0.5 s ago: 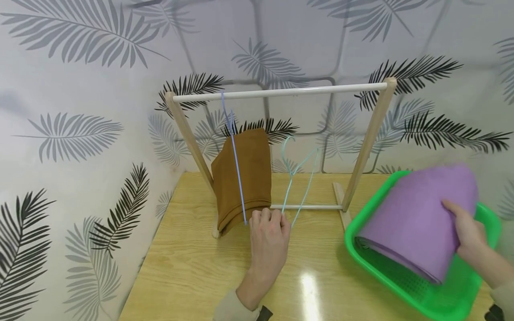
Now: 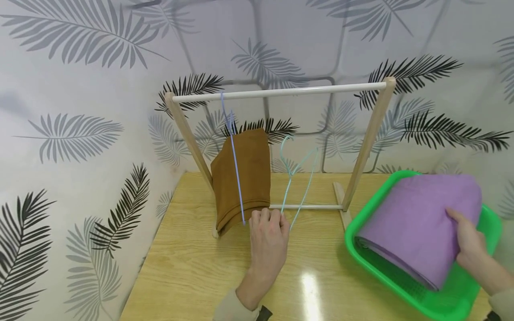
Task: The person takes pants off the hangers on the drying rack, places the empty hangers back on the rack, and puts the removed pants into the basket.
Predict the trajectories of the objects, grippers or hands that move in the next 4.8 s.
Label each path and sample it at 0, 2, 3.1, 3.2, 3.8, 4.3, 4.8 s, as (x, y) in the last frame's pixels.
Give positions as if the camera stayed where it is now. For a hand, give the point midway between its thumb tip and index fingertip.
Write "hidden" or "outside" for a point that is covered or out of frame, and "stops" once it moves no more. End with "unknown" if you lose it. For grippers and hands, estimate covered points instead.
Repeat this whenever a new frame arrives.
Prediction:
purple folded pants: (423, 226) (414, 238) (415, 240) stops
right hand: (443, 213) (439, 214) (385, 204) (382, 207) (373, 218) (372, 222) (373, 223)

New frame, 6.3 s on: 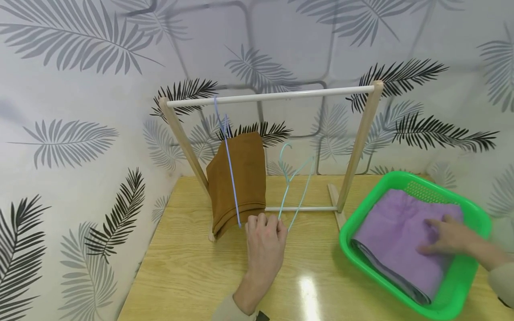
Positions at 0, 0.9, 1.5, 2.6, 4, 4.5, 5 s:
right hand: (412, 227) (404, 236) (405, 235) (402, 251) (394, 251) (374, 230) (365, 223)

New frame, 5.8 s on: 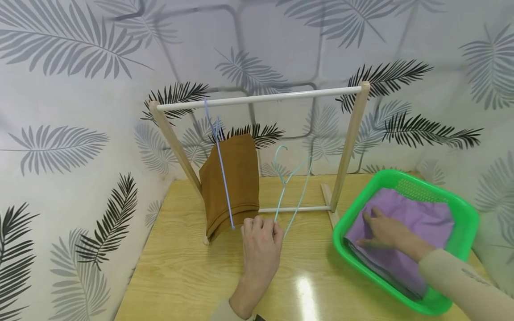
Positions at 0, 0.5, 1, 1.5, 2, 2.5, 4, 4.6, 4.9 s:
mint green hanger: (292, 190) (292, 190) (293, 189) (293, 189) (293, 189) (292, 189) (293, 188) (299, 183) (303, 177)
left hand: (274, 225) (275, 225) (275, 226) (274, 225) (274, 225) (273, 225) (276, 225) (282, 217) (283, 211)
right hand: (353, 223) (353, 223) (355, 222) (356, 203) (352, 176) (345, 162) (343, 156) stops

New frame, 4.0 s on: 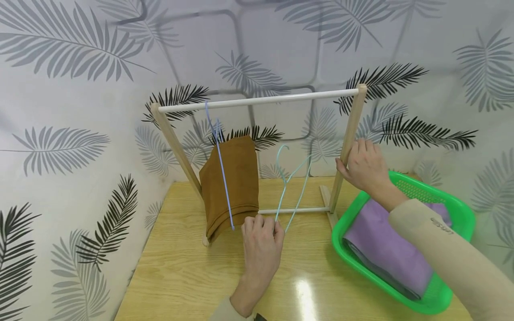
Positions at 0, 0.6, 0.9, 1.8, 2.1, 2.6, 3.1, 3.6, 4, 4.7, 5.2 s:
mint green hanger: (292, 189) (298, 184) (302, 178) (300, 143) (296, 136) (295, 140) (301, 148) (303, 147) (304, 147) (297, 157) (297, 157)
left hand: (275, 225) (281, 217) (282, 212) (276, 176) (275, 170) (277, 171) (284, 174) (289, 174) (291, 175) (292, 172) (275, 170)

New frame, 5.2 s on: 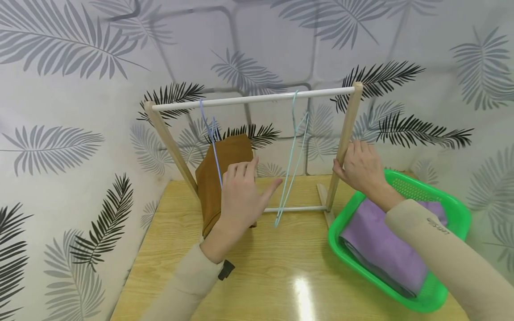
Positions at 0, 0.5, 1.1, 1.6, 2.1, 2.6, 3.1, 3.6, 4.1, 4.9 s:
brown folded pants: (220, 178) (220, 178) (220, 178) (220, 178) (235, 178) (233, 182) (231, 189) (230, 195) stops
left hand: (271, 169) (247, 165) (230, 167) (233, 170) (230, 176) (221, 178) (216, 179) (213, 179) (210, 181) (205, 182)

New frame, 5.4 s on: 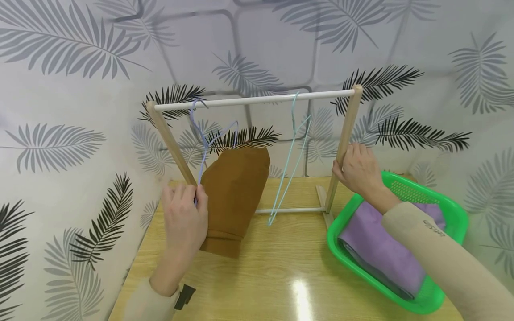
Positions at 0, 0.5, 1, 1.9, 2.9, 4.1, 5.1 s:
blue hanger: (210, 157) (215, 172) (221, 185) (232, 194) (236, 195) (239, 196) (244, 196)
brown folded pants: (232, 198) (236, 210) (239, 222) (248, 233) (251, 234) (254, 233) (259, 234)
left hand: (206, 193) (211, 205) (218, 216) (228, 226) (232, 227) (234, 228) (238, 229)
right hand: (337, 160) (338, 159) (338, 159) (337, 160) (330, 178) (299, 207) (281, 218)

